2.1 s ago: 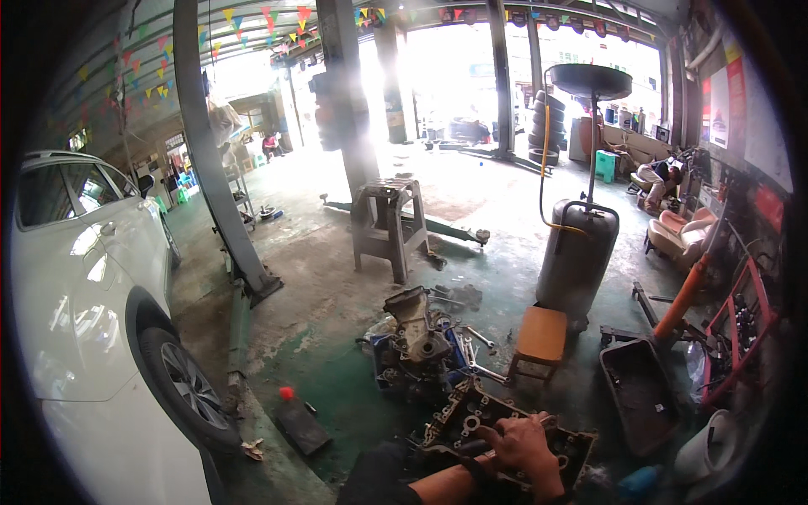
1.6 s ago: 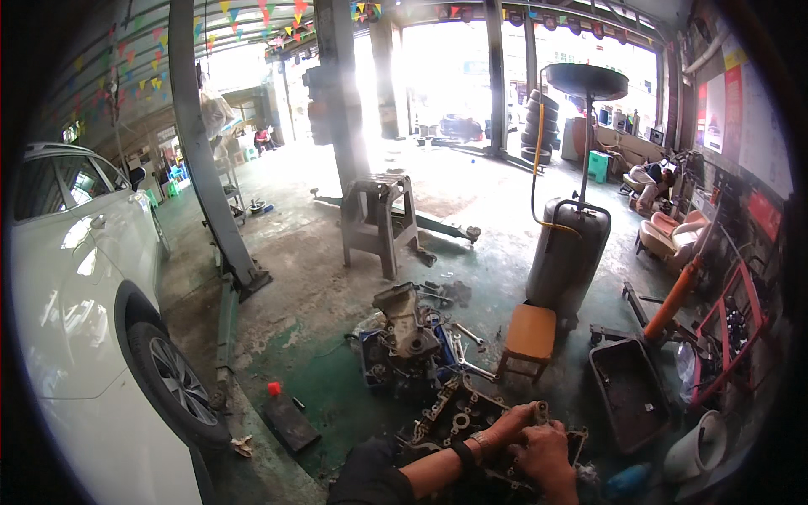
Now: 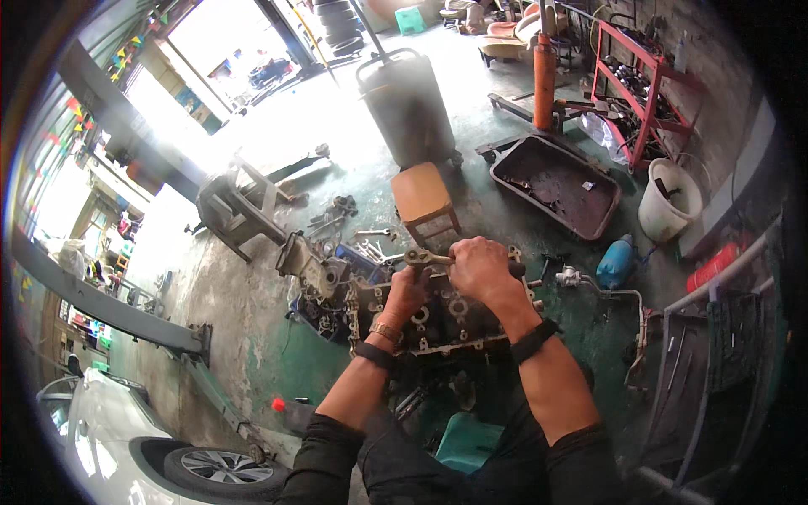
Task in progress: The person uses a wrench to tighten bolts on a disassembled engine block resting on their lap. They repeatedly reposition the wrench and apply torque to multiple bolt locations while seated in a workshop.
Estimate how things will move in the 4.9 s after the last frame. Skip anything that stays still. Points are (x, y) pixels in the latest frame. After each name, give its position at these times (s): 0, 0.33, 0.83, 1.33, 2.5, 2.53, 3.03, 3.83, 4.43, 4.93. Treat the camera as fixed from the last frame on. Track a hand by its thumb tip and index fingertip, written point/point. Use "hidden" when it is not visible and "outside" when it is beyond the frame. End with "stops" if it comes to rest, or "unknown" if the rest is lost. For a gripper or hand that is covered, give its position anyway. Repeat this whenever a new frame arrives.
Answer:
ratchet wrench with black grip and socket extension: (460, 261) (468, 249) (442, 226) (441, 238) (429, 241) (429, 241) (431, 243) (428, 246) stops
left hand: (427, 272)/(428, 272) (429, 279)/(424, 265) (438, 297)/(437, 296) (440, 295)/(438, 297) (442, 292)/(441, 293) (442, 292)/(441, 293) (444, 293)/(443, 294) (451, 289)/(444, 290) stops
right hand: (458, 267)/(459, 262) (456, 257)/(466, 251) (442, 231)/(451, 230) (432, 238)/(441, 233) (425, 247)/(433, 241) (425, 247)/(433, 241) (424, 249)/(434, 240) (420, 252)/(428, 240) (420, 256)/(428, 243) (415, 258)/(426, 247)

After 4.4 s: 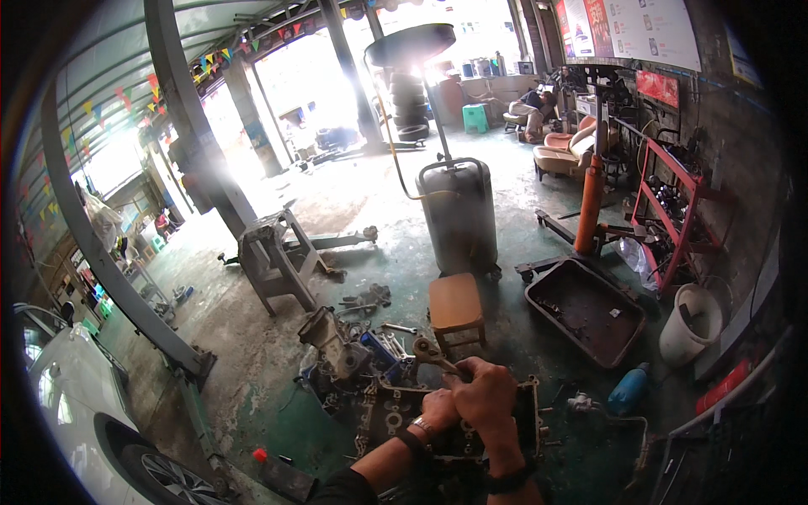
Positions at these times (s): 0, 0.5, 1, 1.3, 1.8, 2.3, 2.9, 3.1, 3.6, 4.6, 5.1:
ratchet wrench with black grip and socket extension: (458, 371) (458, 373) (460, 373) (458, 374) (456, 376) (455, 378) (458, 379) (459, 379) (461, 375) (473, 385) (471, 387)
left hand: (466, 402)/(457, 402) (469, 403)/(455, 404) (471, 402)/(460, 398) (472, 401)/(462, 398) (470, 402)/(461, 399) (468, 401)/(461, 399) (465, 401)/(460, 400) (464, 400)/(459, 399) (459, 403)/(455, 402) (442, 416)/(443, 405) (451, 408)/(446, 401)
right hand: (450, 377)/(459, 365) (445, 377)/(457, 368) (447, 379)/(459, 369) (445, 379)/(458, 369) (444, 380)/(455, 370) (441, 381)/(454, 371) (444, 381)/(456, 373) (444, 382)/(457, 373) (449, 382)/(461, 372) (465, 387)/(476, 379) (463, 390)/(474, 382)

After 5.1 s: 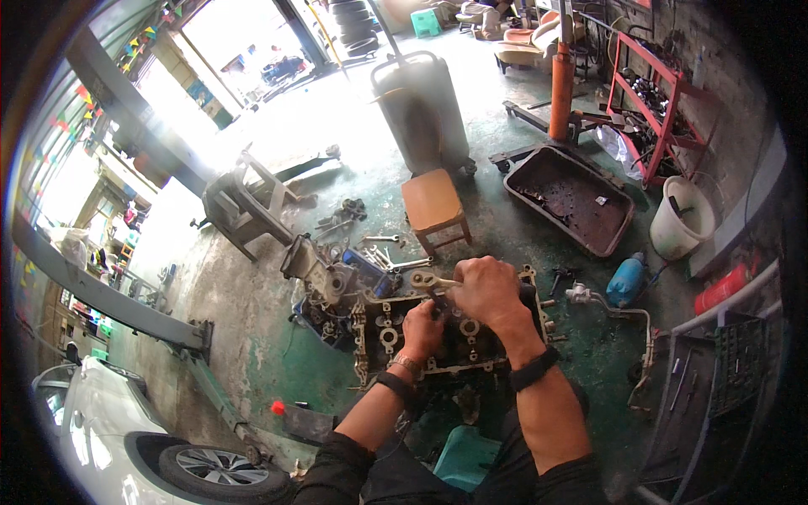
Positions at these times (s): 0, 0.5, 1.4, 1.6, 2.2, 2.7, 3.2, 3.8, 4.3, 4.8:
ratchet wrench with black grip and socket extension: (462, 287) (473, 286) (490, 284) (496, 274) (490, 291) (497, 277) (495, 267) (454, 261) (425, 303) (427, 314)
left hand: (446, 313)/(440, 306) (450, 308)/(444, 301) (453, 306)/(452, 300) (455, 308)/(456, 297) (459, 304)/(454, 291) (476, 283)/(478, 275) (463, 263)/(467, 264) (466, 287)/(470, 282) (471, 300)/(470, 293) (474, 309)/(469, 300)
right hand: (454, 291)/(464, 280) (465, 293)/(476, 283) (487, 297)/(481, 286) (489, 277)/(482, 269) (479, 306)/(486, 294) (492, 287)/(486, 277) (483, 274)/(504, 272) (438, 271)/(460, 269) (400, 313)/(426, 301) (409, 315)/(426, 304)

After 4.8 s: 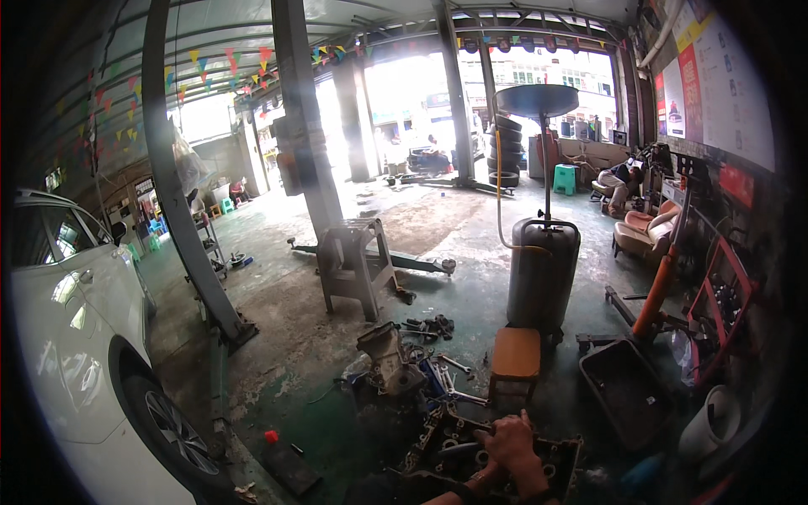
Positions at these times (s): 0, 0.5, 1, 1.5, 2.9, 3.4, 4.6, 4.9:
ratchet wrench with black grip and socket extension: (489, 442) (493, 447) (504, 443) (518, 430) (547, 444) (550, 436) (539, 429) (549, 440)
left hand: (526, 452)/(524, 444) (491, 464)/(487, 454) (504, 434)/(506, 424) (516, 438)/(521, 427) (538, 423)/(525, 412) (531, 425)/(525, 432) (520, 414)/(515, 421) (512, 416)/(513, 429)
right hand: (478, 436)/(494, 433) (498, 431)/(499, 421) (515, 420)/(511, 408) (521, 408)/(520, 398) (538, 452)/(546, 443) (546, 439)/(550, 431) (533, 435)/(536, 428) (533, 438)/(533, 433)

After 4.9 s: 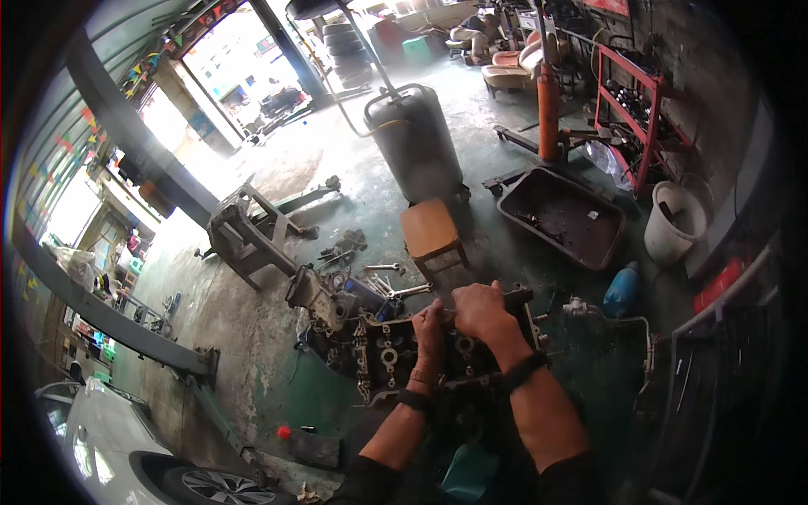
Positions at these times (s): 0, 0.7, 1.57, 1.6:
left hand: (431, 298)/(440, 310) (419, 290)/(424, 303) (427, 284)/(434, 297) (427, 284)/(433, 297)
right hand: (463, 311)/(461, 305) (457, 305)/(455, 300) (449, 301)/(447, 298) (448, 302)/(447, 299)

